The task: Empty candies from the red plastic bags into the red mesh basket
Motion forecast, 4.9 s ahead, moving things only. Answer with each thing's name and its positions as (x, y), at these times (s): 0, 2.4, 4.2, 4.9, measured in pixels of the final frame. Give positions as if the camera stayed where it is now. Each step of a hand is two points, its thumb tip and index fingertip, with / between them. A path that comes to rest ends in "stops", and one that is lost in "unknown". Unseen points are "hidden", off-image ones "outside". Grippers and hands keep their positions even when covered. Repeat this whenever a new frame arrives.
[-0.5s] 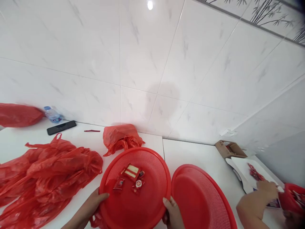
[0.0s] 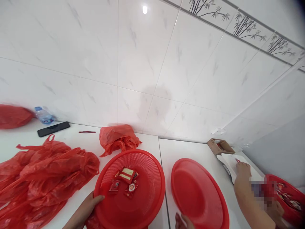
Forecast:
red mesh basket: (130, 190) (178, 190) stops
red plastic bag: (93, 223) (130, 186) (127, 182) (125, 183)
handful of wrapped candies: (125, 181) (167, 184) (125, 180) (127, 181)
left hand: (109, 195)/(108, 192) (109, 196)/(107, 186) (113, 186)/(110, 179) (113, 184)/(105, 192)
right hand: (177, 194)/(177, 191) (167, 175)/(167, 173) (160, 191)/(158, 186) (135, 178)/(136, 180)

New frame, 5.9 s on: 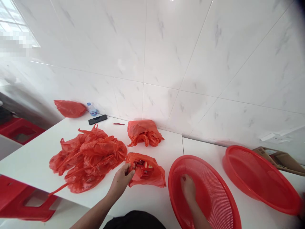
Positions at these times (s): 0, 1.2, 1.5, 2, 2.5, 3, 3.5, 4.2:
red plastic bag: (146, 170) (145, 167) (146, 171) (151, 178) (143, 195) (145, 194) (146, 197) (145, 184)
left hand: (135, 170)/(132, 174) (132, 166)/(132, 166) (126, 158)/(126, 152) (131, 167)/(137, 164) (141, 180)/(145, 177) (141, 179)/(143, 182) (144, 183)/(146, 183) (128, 183)/(128, 186)
right hand: (182, 174)/(182, 178) (165, 174)/(162, 170) (170, 168)/(168, 160) (176, 166)/(175, 164) (142, 178)/(144, 183) (149, 175)/(145, 181) (151, 181)/(148, 179) (167, 170)/(163, 165)

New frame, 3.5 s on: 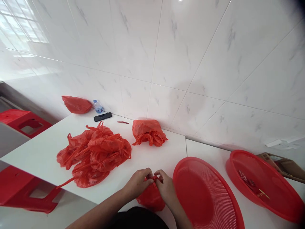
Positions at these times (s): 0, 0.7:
red plastic bag: (152, 195) (150, 183)
left hand: (150, 181)/(152, 182) (133, 181)/(133, 183)
right hand: (157, 180)/(154, 178) (171, 170)/(168, 165)

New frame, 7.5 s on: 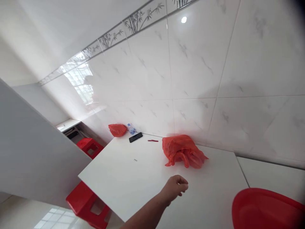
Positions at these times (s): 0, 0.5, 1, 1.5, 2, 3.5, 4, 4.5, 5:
red mesh basket: (269, 213) (269, 213) (269, 213) (269, 213) (269, 213) hidden outside outside outside
red plastic bag: hidden (185, 158) (182, 174) (194, 217) (194, 207) (180, 192) (193, 204) (196, 209) (198, 210)
left hand: (188, 188)/(187, 185) (195, 177)/(190, 163) (189, 201)/(188, 182) (186, 209)/(179, 202) (168, 188)/(167, 188) (169, 171)/(171, 172) (177, 178)/(177, 178) (181, 182)/(180, 183) (185, 185)/(183, 184)

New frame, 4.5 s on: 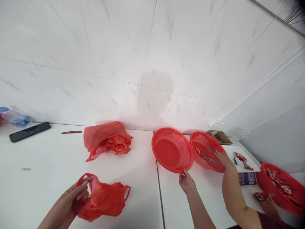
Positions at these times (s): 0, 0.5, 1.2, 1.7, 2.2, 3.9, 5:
red mesh basket: (173, 150) (173, 147) (189, 146) (209, 155) stops
red mesh basket: (209, 151) (209, 151) (209, 151) (206, 174) (203, 207) (188, 200) (188, 200)
red plastic bag: (103, 199) (105, 199) (104, 201) (106, 202) (104, 205) (127, 169) (105, 206)
left hand: (89, 181)/(90, 181) (93, 181)/(95, 180) (92, 186)/(93, 187) (95, 184)/(91, 193) (97, 186)/(100, 186) (73, 203)/(68, 214) (73, 199)/(73, 206)
right hand: (183, 169)/(183, 172) (175, 163)/(174, 163) (179, 155)/(177, 155) unknown

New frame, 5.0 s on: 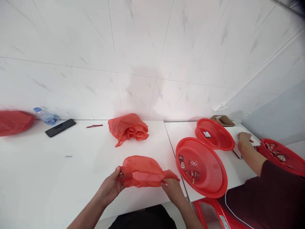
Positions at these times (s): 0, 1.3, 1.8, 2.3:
red plastic bag: (144, 172) (157, 161) (153, 159) (154, 159)
handful of wrapped candies: (190, 170) (185, 165) (183, 163) (188, 159)
left hand: (123, 167)/(124, 171) (138, 159)/(142, 157) (136, 158)/(139, 157) (136, 158)/(139, 157)
right hand: (163, 182)/(160, 185) (189, 170)/(184, 162) (184, 165)/(186, 154) (188, 160)/(184, 156)

